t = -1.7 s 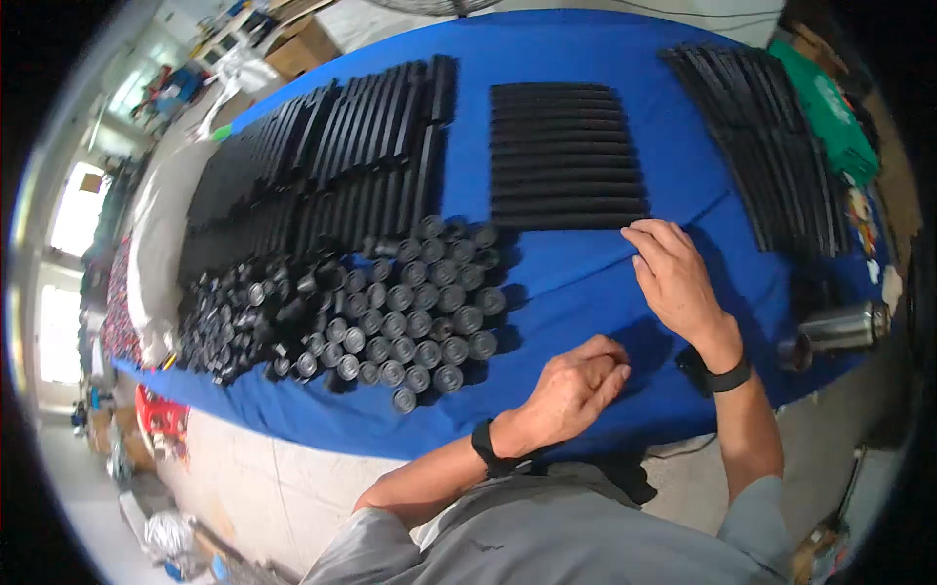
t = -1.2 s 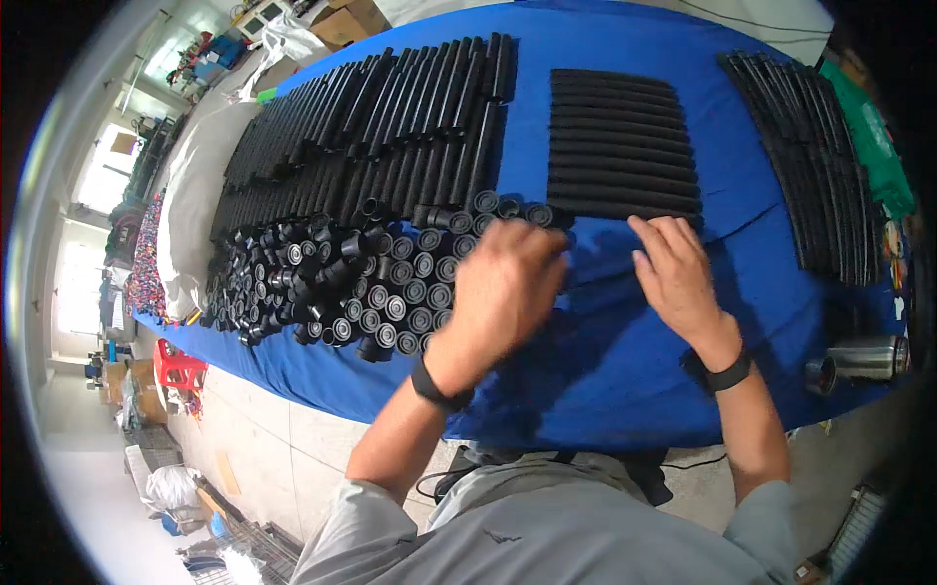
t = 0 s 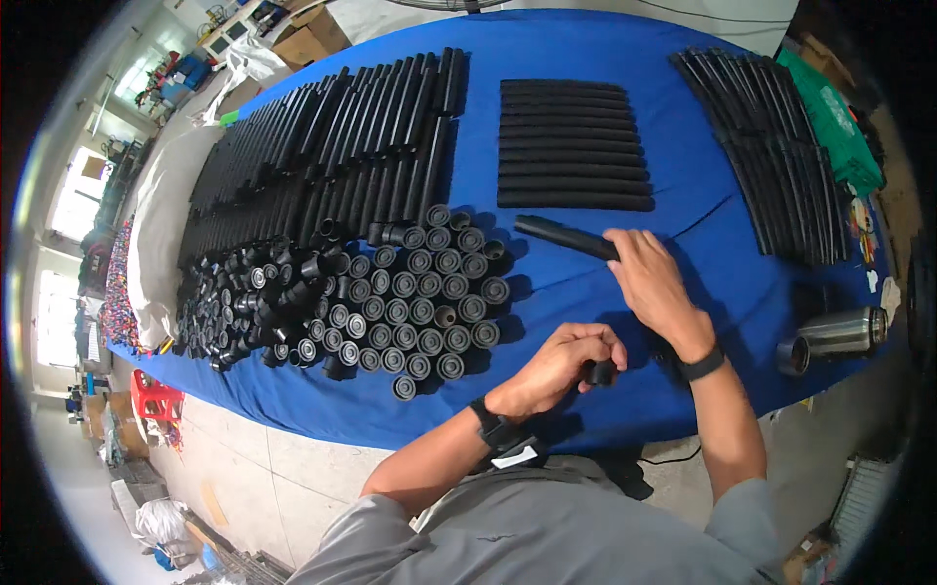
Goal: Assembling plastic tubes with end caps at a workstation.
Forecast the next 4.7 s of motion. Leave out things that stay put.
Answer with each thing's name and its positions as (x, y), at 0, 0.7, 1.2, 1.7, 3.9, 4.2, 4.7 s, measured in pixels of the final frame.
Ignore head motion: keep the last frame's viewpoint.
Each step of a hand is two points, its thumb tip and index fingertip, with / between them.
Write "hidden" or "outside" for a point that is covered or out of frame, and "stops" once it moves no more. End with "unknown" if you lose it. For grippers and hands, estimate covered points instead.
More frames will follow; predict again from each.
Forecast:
black plastic tube: (577, 240) (681, 352) (703, 348) (675, 333) (671, 351) (642, 343) (642, 347)
black plastic end cap: (599, 371) (612, 357) (617, 358) (623, 362) (629, 258) stops
left hand: (605, 352)/(618, 362) (648, 346)/(681, 316) (655, 335)/(681, 332) (667, 346)/(689, 310) (601, 216)/(644, 241) (593, 216)/(646, 236) (621, 227)/(638, 262)
right hand: (616, 261)/(615, 234) (678, 381)/(701, 352) (696, 363)/(704, 332) (709, 347)/(692, 352) (673, 386)/(670, 373) (652, 384)/(638, 377) (653, 381)/(638, 372)

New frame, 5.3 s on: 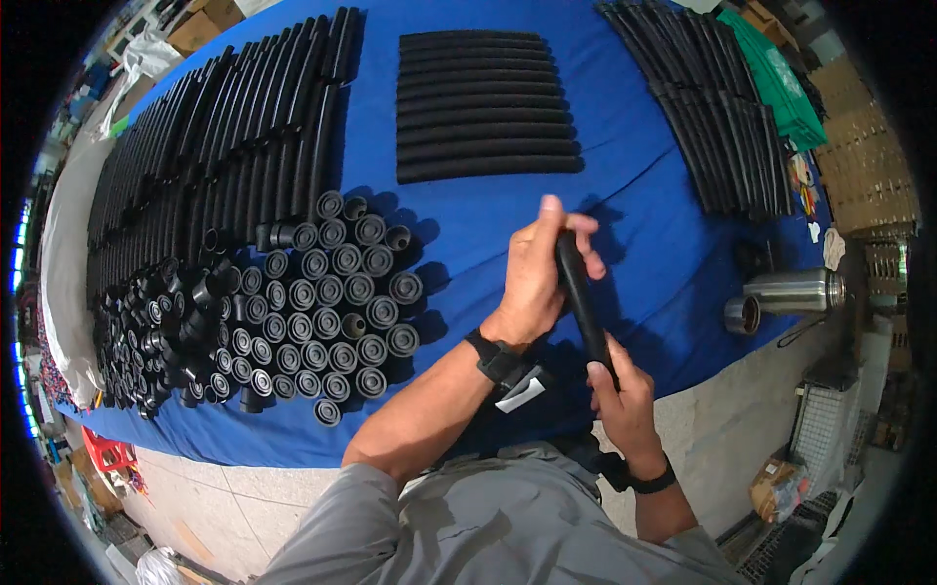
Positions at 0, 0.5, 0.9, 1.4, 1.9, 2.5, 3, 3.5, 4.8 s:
black plastic tube: (589, 322) (578, 327) (580, 329) (592, 329) (579, 326) (624, 312) (618, 324) (624, 318) (620, 316)
black plastic end cap: (564, 240) (549, 240) (546, 241) (548, 252) (539, 235) (581, 232) (578, 232) (582, 224) (572, 215)
left hand: (534, 193)/(586, 226) (516, 187)/(569, 226) (517, 191)/(564, 232) (489, 186)/(562, 197) (507, 183)/(564, 216) (613, 226)/(603, 232) (614, 232)/(591, 219) (610, 223)/(590, 206) (600, 218)/(580, 199)
right hand: (594, 366)/(599, 332) (583, 390)/(596, 334) (582, 389)/(600, 336) (604, 387)/(619, 336) (586, 386)/(602, 330) (652, 359)/(648, 329) (655, 355)/(617, 350) (645, 366)/(627, 355) (672, 356)/(633, 355)

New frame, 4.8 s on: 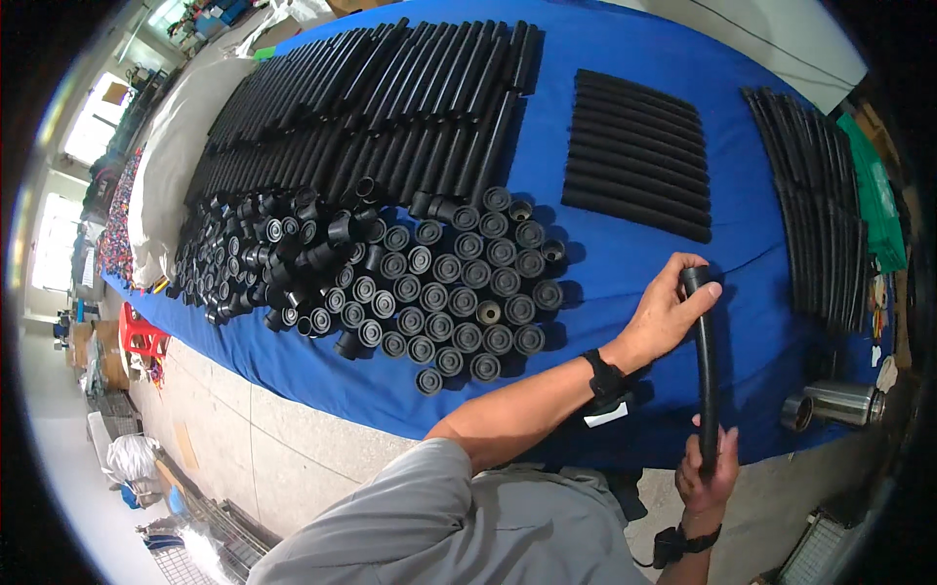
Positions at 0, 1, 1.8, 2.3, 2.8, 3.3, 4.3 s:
black plastic tube: (707, 377) (709, 376) (673, 375) (672, 370) (698, 383) (702, 368) (698, 361)
black plastic end cap: (695, 278) (705, 277) (675, 290) (674, 286) (684, 288) (681, 281) (684, 274)
left hand: (718, 288)/(705, 267) (718, 281)/(712, 266) (674, 247)/(686, 283) (667, 242)/(685, 281) (710, 292)/(698, 287) (704, 286)/(697, 270) (669, 244)/(694, 256)
right hand: (735, 426)/(704, 417) (714, 439)/(694, 419) (658, 434)/(656, 420) (653, 433)/(657, 423) (712, 432)/(688, 421) (719, 422)/(701, 410) (703, 423)/(701, 405)

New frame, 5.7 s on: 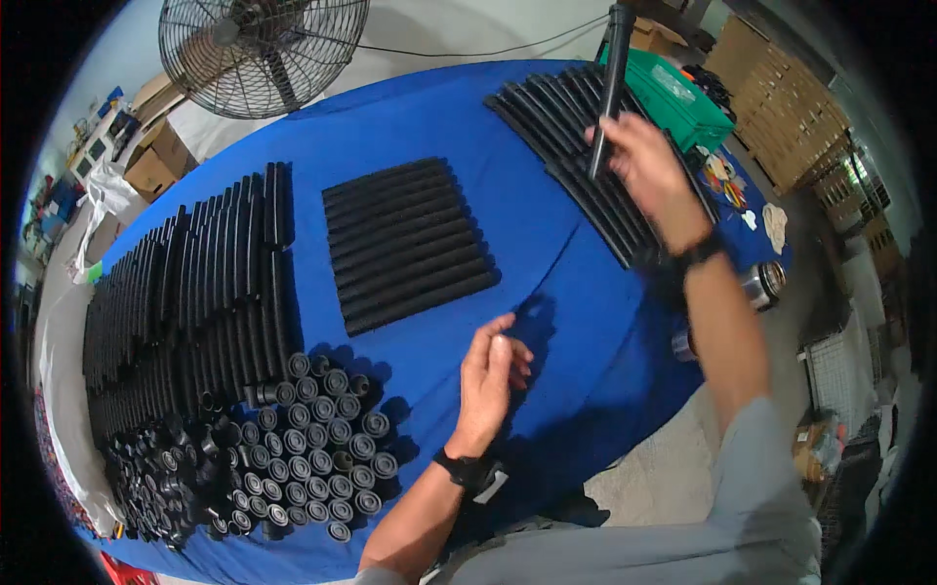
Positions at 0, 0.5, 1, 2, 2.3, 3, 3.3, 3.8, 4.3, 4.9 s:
black plastic tube: (611, 99) (584, 95) (603, 102) hidden hidden hidden hidden hidden hidden hidden
black plastic end cap: (622, 16) (556, 62) (583, 72) hidden hidden hidden hidden hidden hidden hidden
black plastic tube: (425, 303) (425, 303) (425, 303) (425, 303) (425, 332) (469, 354) (479, 342) (583, 360) (549, 406) (543, 404)
black plastic end cap: (360, 385) (360, 385) (360, 385) (360, 385) (360, 385) (472, 397) (534, 400) (515, 397) (493, 429) (489, 427)
left hand: (501, 336)/(511, 319) (528, 362)/(525, 346) (538, 371)/(531, 352) (559, 359)/(546, 380) (516, 420)/(501, 418) (374, 377)/(382, 351) (530, 394)/(529, 374) (535, 370)/(535, 349) (517, 408)/(542, 375) (508, 399)/(535, 368)
right hand: (605, 121)/(600, 129) (588, 115)/(600, 107) (596, 123)/(610, 118) (488, 310)/(459, 283) (476, 324)/(463, 301) (515, 364)/(511, 339) (550, 359)/(542, 340) (592, 390)/(594, 370) (574, 425)/(567, 388) (569, 429)/(574, 399)

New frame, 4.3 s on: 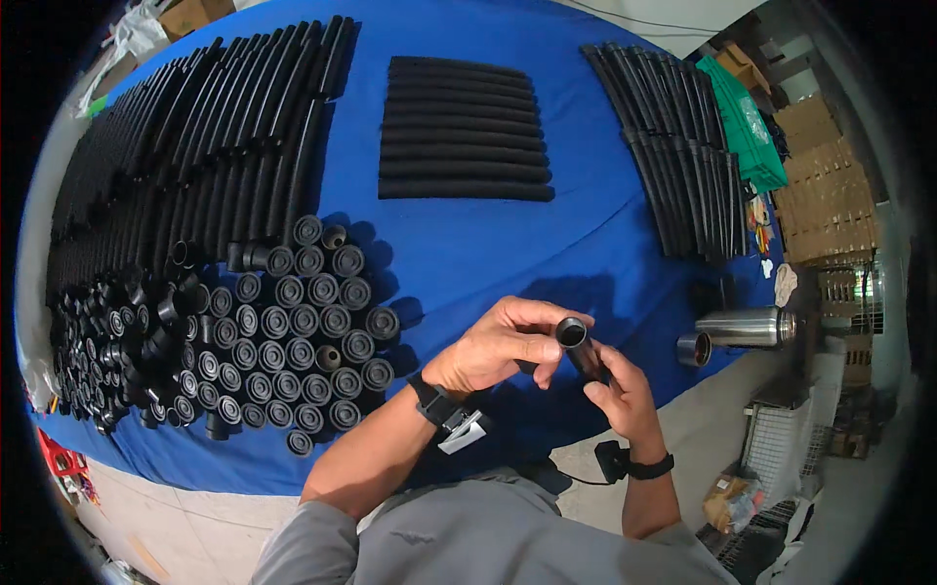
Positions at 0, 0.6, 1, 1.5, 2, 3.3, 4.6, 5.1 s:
black plastic tube: (587, 357) (582, 353) (588, 349) (589, 329) (579, 333) (586, 332) (588, 357) (595, 357)
black plastic end cap: (529, 364) (526, 360) (532, 361) (541, 328) (542, 335) (540, 352) (535, 293) (519, 293)
left hand: (557, 348)/(585, 323) (551, 336)/(583, 313) (559, 330)/(588, 308) (576, 346)/(598, 297) (578, 360)/(602, 305) (562, 318)/(583, 286) (507, 257)/(557, 271) (493, 249)/(535, 267)
right hand: (584, 385)/(586, 345) (575, 387)/(590, 359) (581, 378)/(596, 354) (625, 319)/(605, 325) (620, 324)/(586, 330) (581, 362)/(605, 342) (584, 384)/(582, 369) (593, 393)/(585, 372)

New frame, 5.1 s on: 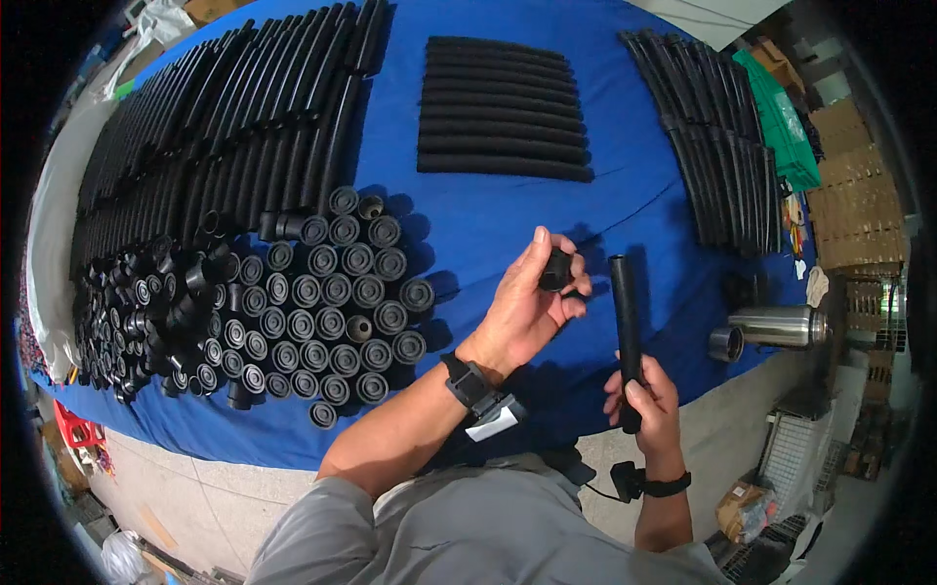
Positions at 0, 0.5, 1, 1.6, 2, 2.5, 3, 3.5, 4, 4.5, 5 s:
black plastic tube: (628, 342) (577, 350) (568, 358) (578, 349) (571, 363) (570, 354) (606, 328) (596, 331) (596, 324) (596, 323) (605, 333)
black plastic end cap: (555, 271) (545, 264) (542, 272) (545, 270) (545, 286) (548, 279) (580, 247) (571, 251) (562, 246) (563, 240) (577, 244)
left hand: (529, 226)/(572, 247) (525, 225)/(563, 225) (535, 229)/(555, 258) (507, 220)/(565, 241) (518, 227)/(560, 266) (527, 223)/(565, 268) (606, 241)/(595, 252) (591, 244)/(586, 256) (587, 231)/(583, 247) (590, 228)/(584, 238) (603, 247)/(587, 245)
right hand: (624, 380)/(616, 358) (592, 386)/(567, 375) (582, 390)/(559, 383) (581, 390)/(589, 367) (571, 417)/(574, 376) (573, 410)/(583, 364) (616, 378)/(616, 344) (607, 375)/(602, 344) (610, 368)/(612, 333) (613, 360)/(621, 324) (622, 369)/(617, 337)

